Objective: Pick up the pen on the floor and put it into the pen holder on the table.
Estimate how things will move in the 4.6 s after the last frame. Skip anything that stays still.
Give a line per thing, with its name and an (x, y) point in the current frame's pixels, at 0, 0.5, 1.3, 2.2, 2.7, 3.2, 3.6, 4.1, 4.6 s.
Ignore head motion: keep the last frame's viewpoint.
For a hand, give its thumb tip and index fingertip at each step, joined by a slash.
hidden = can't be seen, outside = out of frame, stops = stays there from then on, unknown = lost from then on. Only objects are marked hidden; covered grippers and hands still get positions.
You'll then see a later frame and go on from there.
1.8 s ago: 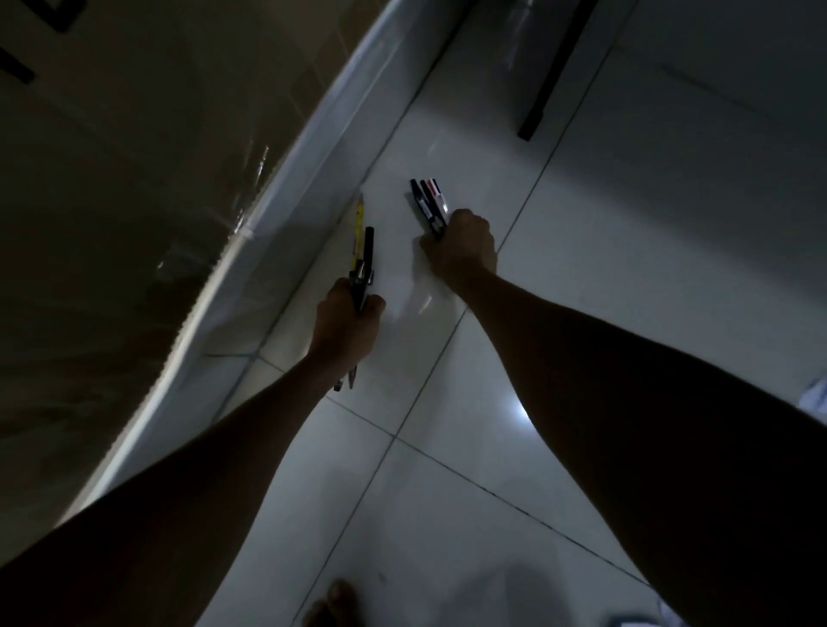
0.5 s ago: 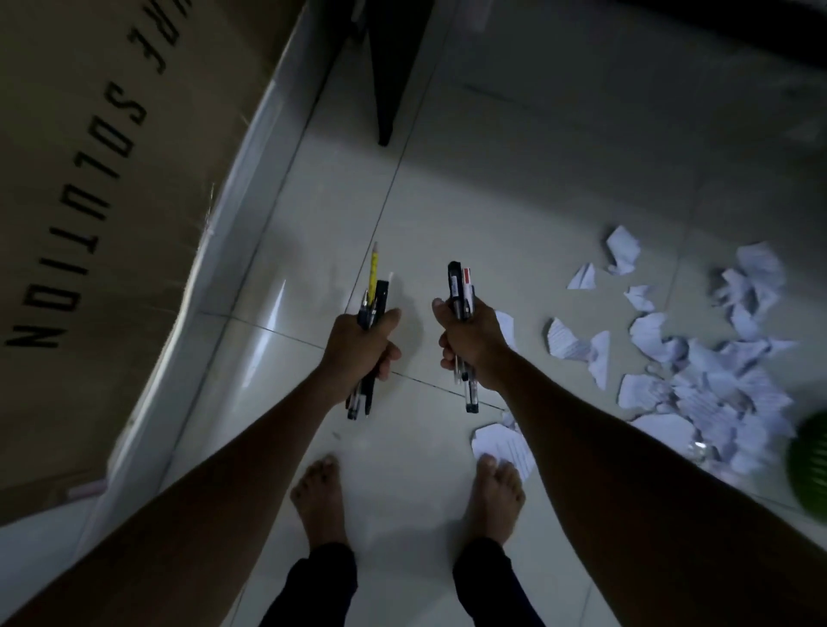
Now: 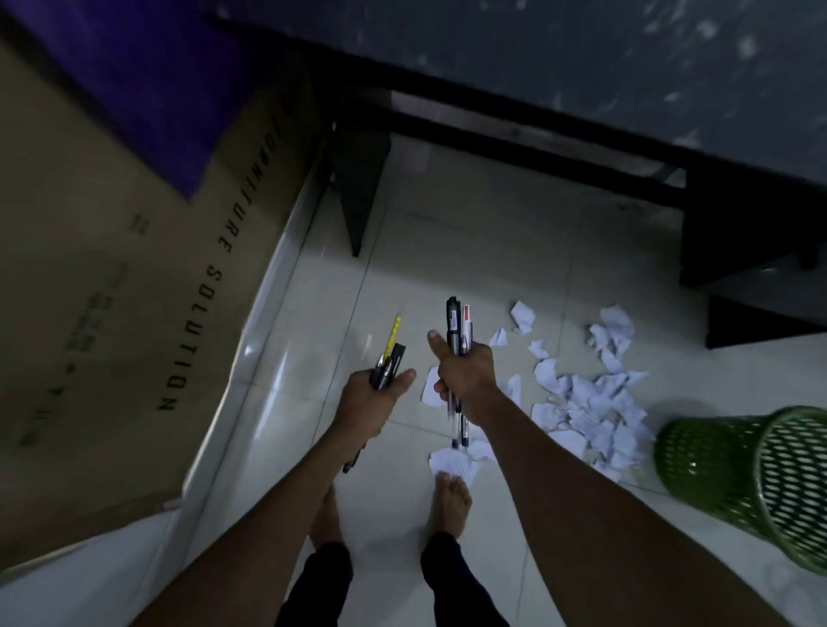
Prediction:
bunch of pens with a yellow pencil: (381, 379) (439, 191) outside outside outside outside outside outside outside
bunch of black and white markers and pens: (459, 362) (528, 240) outside outside outside outside outside outside outside
left hand: (414, 370)/(388, 393) (506, 200)/(483, 204) outside outside outside outside outside outside outside
right hand: (426, 332)/(444, 358) (481, 221)/(510, 238) outside outside outside outside outside outside outside

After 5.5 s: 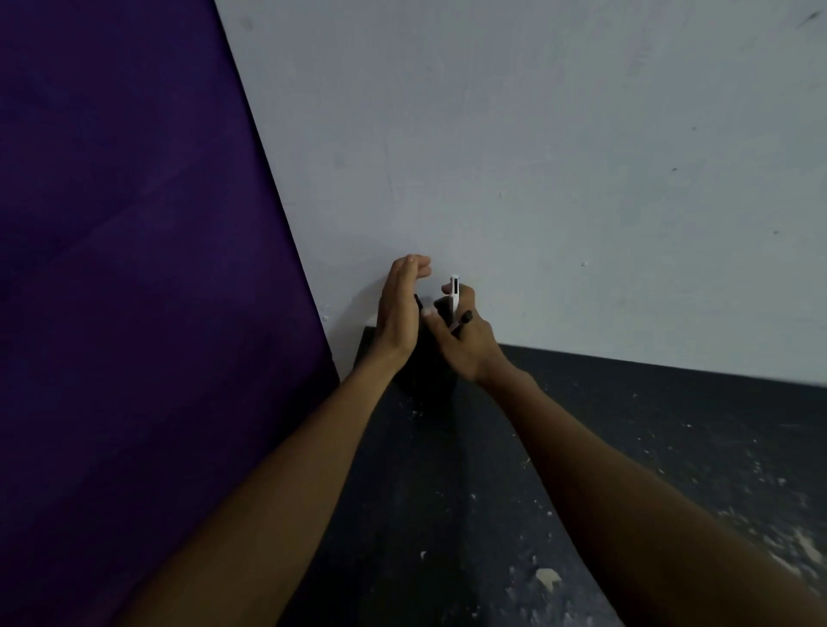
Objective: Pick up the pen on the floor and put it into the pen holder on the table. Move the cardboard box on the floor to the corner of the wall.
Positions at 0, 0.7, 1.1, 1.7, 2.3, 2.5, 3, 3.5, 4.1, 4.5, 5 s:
bunch of pens with a yellow pencil: (420, 310) hidden hidden (423, 330) (423, 330) (423, 330) (423, 330) (423, 330) hidden hidden hidden
bunch of black and white markers and pens: (454, 308) (447, 311) (438, 323) (449, 333) (449, 333) (449, 333) (449, 333) (449, 333) hidden hidden hidden
left hand: (412, 261)/(434, 264) (417, 266)/(425, 268) (394, 270)/(414, 280) (403, 287)/(398, 293) (414, 424)/(391, 397) (438, 520)/(403, 467) outside outside unknown
right hand: (424, 307)/(438, 289) (414, 302)/(443, 291) (436, 272)/(432, 293) (446, 296)/(465, 305) (487, 406)/(517, 381) (508, 498)/(541, 450) outside outside unknown

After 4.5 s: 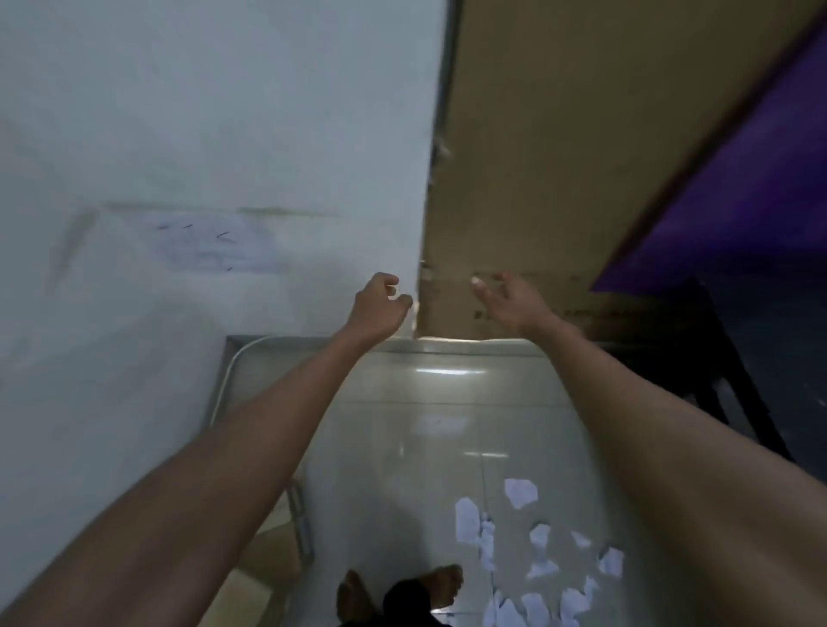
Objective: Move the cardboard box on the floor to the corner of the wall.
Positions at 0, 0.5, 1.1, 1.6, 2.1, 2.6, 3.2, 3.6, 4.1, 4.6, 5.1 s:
brown cardboard box with clear tape: (235, 600) (235, 600) (235, 600) (235, 600) (239, 611) (251, 606) (301, 588) (275, 580) (215, 535) (223, 496) (263, 445)
left hand: (406, 297)/(396, 282) (74, 431)/(60, 422) outside outside outside outside outside outside outside outside (74, 531)/(104, 534)
right hand: (472, 281)/(495, 282) (167, 363)/(207, 339) outside/(45, 521) outside/(14, 593) outside/(96, 626) outside/(140, 614) outside/(204, 585) (139, 626)/(168, 577) (33, 585)/(97, 516) (43, 531)/(109, 472) (158, 389)/(186, 361)

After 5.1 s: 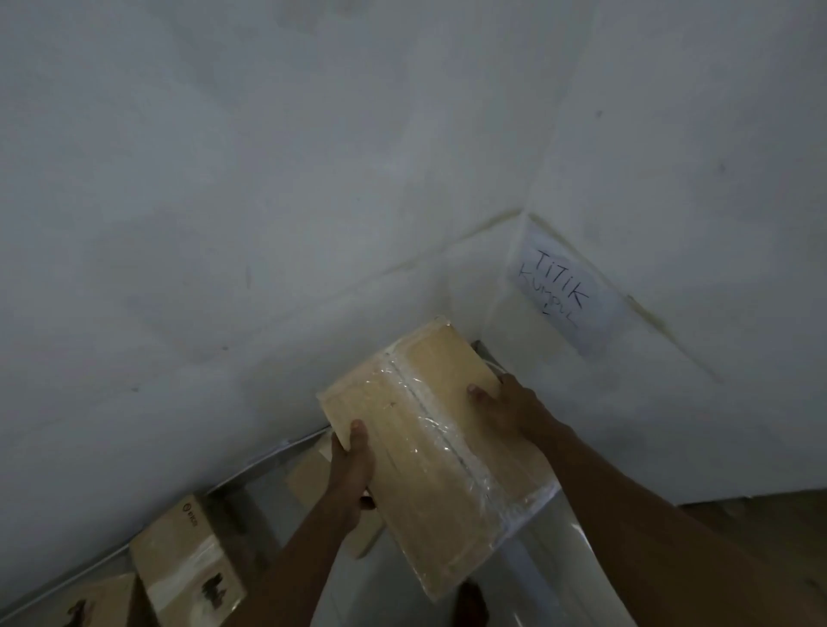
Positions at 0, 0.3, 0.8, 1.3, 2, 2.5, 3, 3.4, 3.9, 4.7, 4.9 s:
brown cardboard box with clear tape: (439, 450) (482, 436) (483, 424) (487, 418) (467, 424) (463, 434) (469, 421) (479, 405) stops
left hand: (356, 418)/(356, 428) (411, 410)/(405, 416) (424, 401)/(417, 407) (439, 399)/(430, 407) (432, 411)/(429, 414) (429, 421)/(423, 427) (435, 410)/(428, 415) (445, 394)/(432, 399) (448, 392)/(435, 401) (391, 502)/(382, 500) (386, 486)/(378, 475)
right hand: (470, 385)/(495, 378) (508, 383)/(531, 383) (504, 387)/(524, 387) (507, 386)/(524, 384) (486, 412)/(501, 398) (488, 433)/(527, 446) (495, 422)/(525, 449) (504, 404)/(532, 432) (504, 401)/(528, 429) (495, 384)/(525, 382) (480, 373)/(510, 368)

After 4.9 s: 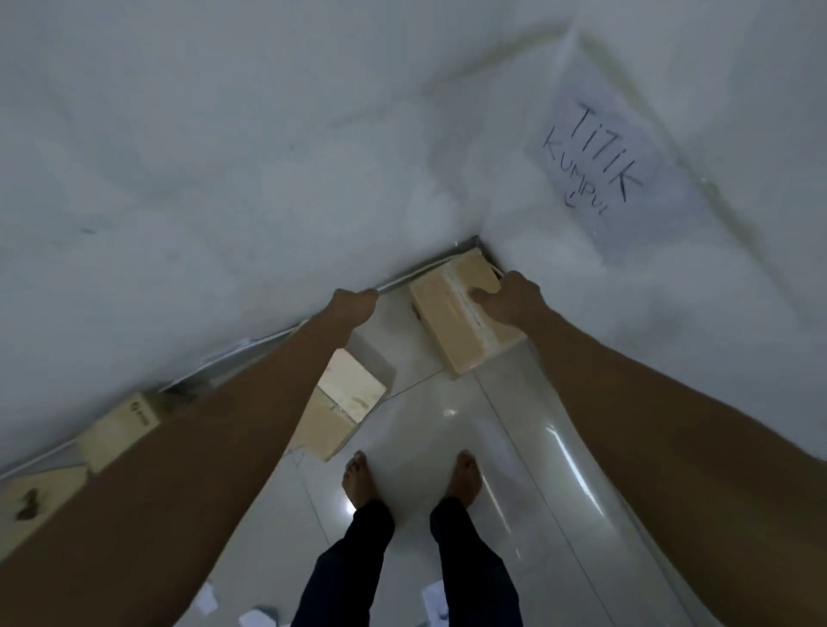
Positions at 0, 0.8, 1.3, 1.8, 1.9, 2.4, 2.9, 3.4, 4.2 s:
cardboard box with a torn whitish flap: (336, 403) (336, 403) (336, 403) (336, 403) (336, 403) (336, 403) (336, 403) (322, 385) (284, 412)
left hand: (342, 409)/(334, 394) (206, 373)/(185, 386) (15, 574)/(12, 562) outside outside (58, 489)/(55, 496) (211, 440)/(207, 448) (272, 406)/(262, 415) (244, 416)/(243, 417)
right hand: (466, 286)/(508, 279) (307, 335)/(374, 269) (164, 449)/(243, 348) (62, 503)/(153, 411) (80, 489)/(165, 407) (189, 388)/(235, 354) (301, 367)/(327, 343) (328, 351)/(351, 344) (297, 381)/(312, 376)

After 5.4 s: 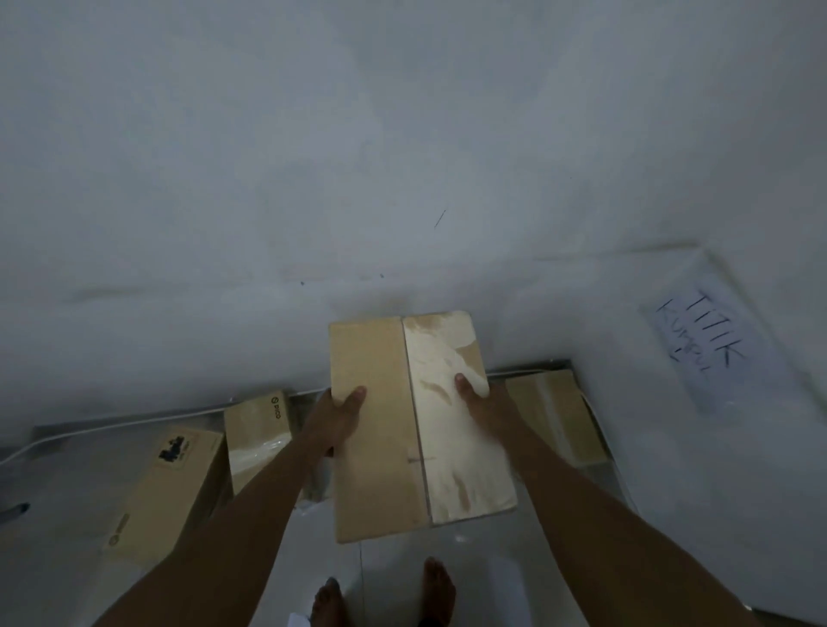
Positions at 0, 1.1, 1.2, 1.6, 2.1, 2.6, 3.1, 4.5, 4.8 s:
cardboard box with a torn whitish flap: (417, 424) (498, 460) (515, 467) (583, 449) (591, 419) (579, 413) (569, 408) (570, 399) (580, 394)
left hand: (365, 386)/(357, 392) (439, 389)/(417, 388) (458, 393)/(434, 392) (533, 389)/(502, 392) (551, 368)/(520, 371) (546, 377)/(518, 392) (543, 390)/(526, 403) (548, 386)/(542, 390) (557, 381)/(543, 384)
right hand: (456, 375)/(471, 382) (568, 410)/(589, 417) (581, 416)/(600, 422) (646, 400)/(656, 415) (646, 375)/(663, 395) (621, 379)/(631, 398) (599, 386)/(617, 392) (605, 423)/(615, 450) (615, 415)/(624, 441)

